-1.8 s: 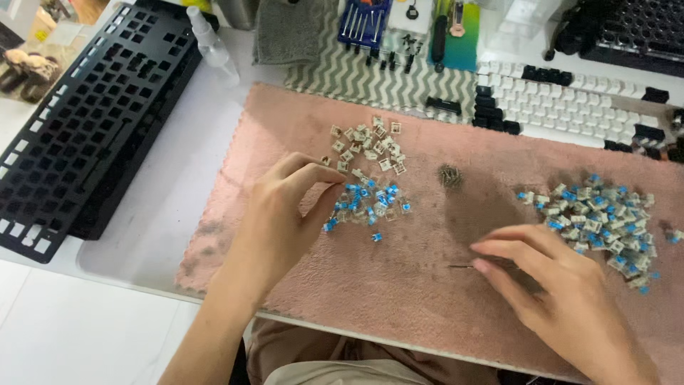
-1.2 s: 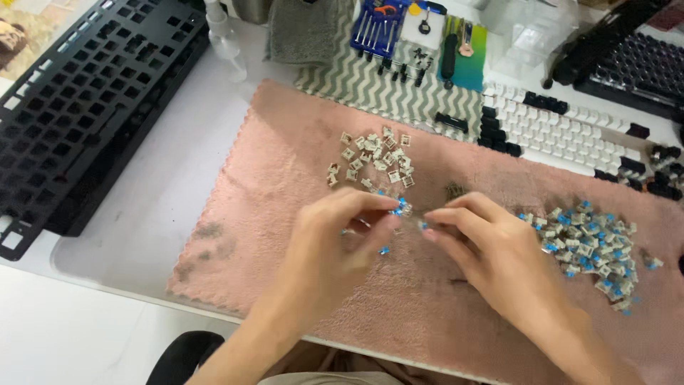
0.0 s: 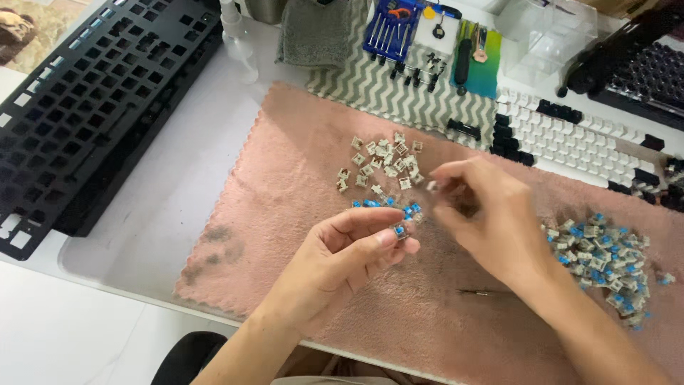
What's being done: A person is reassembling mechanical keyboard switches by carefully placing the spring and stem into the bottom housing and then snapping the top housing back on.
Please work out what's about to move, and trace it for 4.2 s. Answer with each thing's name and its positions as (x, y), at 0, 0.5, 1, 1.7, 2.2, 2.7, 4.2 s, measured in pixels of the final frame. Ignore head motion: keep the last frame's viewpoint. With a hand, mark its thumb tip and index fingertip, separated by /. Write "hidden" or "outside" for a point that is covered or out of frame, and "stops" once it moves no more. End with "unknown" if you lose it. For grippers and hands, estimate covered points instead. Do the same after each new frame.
blue switch stem: (400, 230) (419, 243) (431, 248) (423, 246) (422, 247) (423, 246) (431, 250)
clear switch top housing: (404, 232) (422, 244) (435, 248) (426, 246) (425, 245) (425, 245) (434, 250)
beige switch bottom housing: (433, 186) (468, 242) (459, 258) hidden hidden hidden hidden
small metal spring: hidden hidden hidden hidden hidden (468, 198) (440, 252)
left hand: (388, 238)/(402, 218) (415, 253)/(423, 235) (433, 266)/(430, 220) (423, 259)/(419, 221) (421, 261)/(420, 229) (423, 261)/(420, 230) (427, 263)/(429, 225)
right hand: (440, 203)/(435, 180) (466, 261)/(460, 226) (452, 278)/(466, 252) (504, 212)/(506, 212) (479, 208)/(473, 194) (478, 206)/(471, 199) (445, 264)/(447, 244)

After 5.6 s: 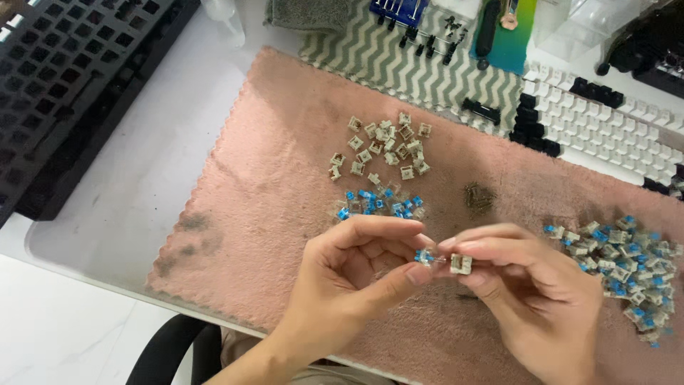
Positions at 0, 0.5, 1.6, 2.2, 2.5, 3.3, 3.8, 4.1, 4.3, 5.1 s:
blue switch stem: (423, 257) (430, 268) (439, 273) (439, 274) (443, 282) (432, 289) (429, 295) (437, 292) (452, 273) (460, 287)
clear switch top housing: (427, 257) (435, 268) (442, 274) (442, 275) (446, 282) (440, 289) (435, 297) (451, 282) (459, 275) (464, 282)
beige switch bottom housing: (461, 264) (456, 270) (452, 277) (452, 277) (455, 285) (451, 290) (441, 297) (463, 290) (467, 276) (472, 282)
left hand: (421, 277)/(419, 233) (432, 287)/(426, 233) (435, 294)/(431, 279) (432, 289)/(435, 278) (435, 299)/(437, 284) (443, 302)/(447, 255) (432, 300)/(447, 262) (441, 294)/(455, 259) (450, 300)/(457, 252) (445, 295)/(454, 280)
right hand: (466, 271)/(459, 257) (462, 275)/(453, 256) (457, 282)/(458, 267) (454, 284)/(458, 267) (453, 291)/(466, 274) (456, 293)/(455, 287) (443, 306)/(448, 296) (452, 307)/(464, 270) (462, 301)/(504, 265) (468, 296)/(468, 274)

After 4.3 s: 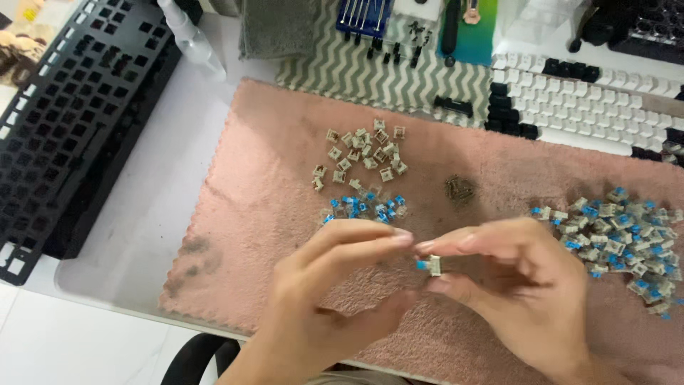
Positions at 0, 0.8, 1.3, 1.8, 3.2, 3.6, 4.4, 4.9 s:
blue switch stem: (421, 264) (429, 277) (513, 260) hidden hidden hidden hidden hidden
clear switch top housing: (427, 265) (432, 271) (520, 262) hidden hidden hidden hidden hidden
beige switch bottom housing: (435, 265) (440, 270) (528, 263) outside hidden hidden hidden hidden
beige switch bottom housing: hidden hidden hidden hidden (390, 226) (357, 198) (400, 238) (391, 227)
blue switch stem: hidden hidden hidden hidden hidden (396, 199) (415, 230) (448, 207)
left hand: (413, 289)/(407, 243) (416, 286)/(426, 271) (392, 275)/(402, 265) (334, 239)/(343, 227) (387, 240)/(396, 208) (370, 215)/(354, 194) (413, 262)/(402, 230) (404, 244)/(388, 219)
right hand: (434, 289)/(465, 251) (438, 285)/(433, 263) (515, 278)/(507, 236) (665, 264)/(681, 244) (413, 226)/(413, 207) (421, 207)/(396, 192) (425, 240)/(419, 232) (482, 184)/(485, 183)

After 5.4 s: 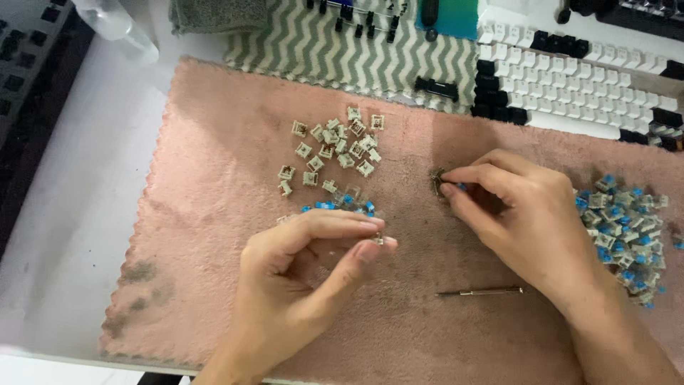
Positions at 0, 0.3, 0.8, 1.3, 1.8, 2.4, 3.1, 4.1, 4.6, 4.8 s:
beige switch bottom housing: (378, 237) hidden hidden hidden hidden hidden hidden (391, 268) (402, 295) (400, 298)
blue switch stem: (461, 186) (470, 184) (444, 204) (453, 195) (460, 197) (468, 200) hidden (450, 257) (456, 266) (458, 248)
tangled metal springs: (439, 182) (440, 186) (416, 195) (422, 195) (404, 247) (398, 245) (403, 264) (404, 250) (412, 261) (415, 249)
left hand: (375, 249)/(378, 234) (374, 249)/(379, 250) (377, 248)/(377, 245) (372, 254)/(382, 241) (402, 265)/(402, 262) (390, 255)/(400, 258) (396, 264)/(399, 271) (388, 250)/(391, 257) (404, 270)/(412, 259) (397, 277)/(398, 251)
right hand: (449, 189)/(445, 180) (454, 189)/(452, 188) (430, 207)/(417, 190) (431, 198)/(426, 195) (417, 245)/(413, 249) (448, 201)/(433, 191) (426, 269)/(407, 257) (428, 257)/(417, 244) (429, 271)/(425, 257) (433, 246)/(425, 244)

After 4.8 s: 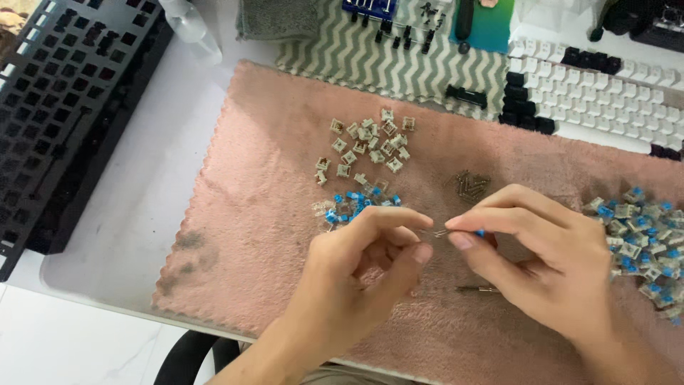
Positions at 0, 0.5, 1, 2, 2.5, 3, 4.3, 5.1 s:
beige switch bottom housing: (423, 276) (418, 282) (413, 289) hidden hidden (399, 269) (409, 273) (423, 294)
blue switch stem: (481, 232) (474, 238) (465, 239) (447, 241) hidden hidden (484, 233) (479, 244)
tangled metal springs: (440, 232) (435, 241) (438, 259) (419, 243) (420, 236) (417, 236) (419, 233) (435, 249)
left hand: (422, 253)/(425, 229) (421, 248)/(422, 257) (424, 253)/(429, 294) (405, 238)/(413, 268) (413, 244)/(410, 284) (403, 231)/(418, 271) (408, 244)/(399, 251) (427, 265)/(417, 264)
right hand: (457, 230)/(450, 227) (450, 242)/(445, 234) (457, 254)/(453, 250) (434, 250)/(417, 231) (436, 244)/(428, 234) (435, 243)/(432, 234) (453, 243)/(434, 213) (459, 244)/(450, 265)

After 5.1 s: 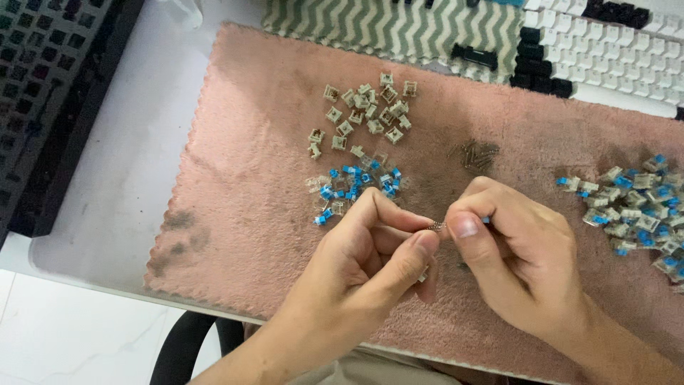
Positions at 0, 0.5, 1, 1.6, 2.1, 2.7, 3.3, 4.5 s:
beige switch bottom housing: (423, 274) (429, 278) (422, 270) (414, 264) (421, 273) (410, 257) hidden hidden
blue switch stem: (486, 219) (498, 222) (509, 224) hidden hidden (506, 221) (497, 219) hidden
tangled metal springs: (437, 226) (446, 232) (438, 224) (432, 217) (441, 227) (432, 210) (436, 223) (434, 226)
left hand: (429, 243)/(417, 242) (434, 250)/(420, 246) (425, 238)/(409, 236) (415, 229)/(417, 225) (423, 239)/(422, 234) (411, 223)/(403, 236) (419, 239)/(411, 244) (417, 234)/(410, 250)
right hand: (464, 219)/(453, 242) (471, 214)/(468, 266) (469, 215)/(449, 225) (452, 221)/(448, 215) (471, 221)/(456, 243) (454, 230)/(442, 192) (463, 213)/(457, 232) (452, 226)/(437, 225)

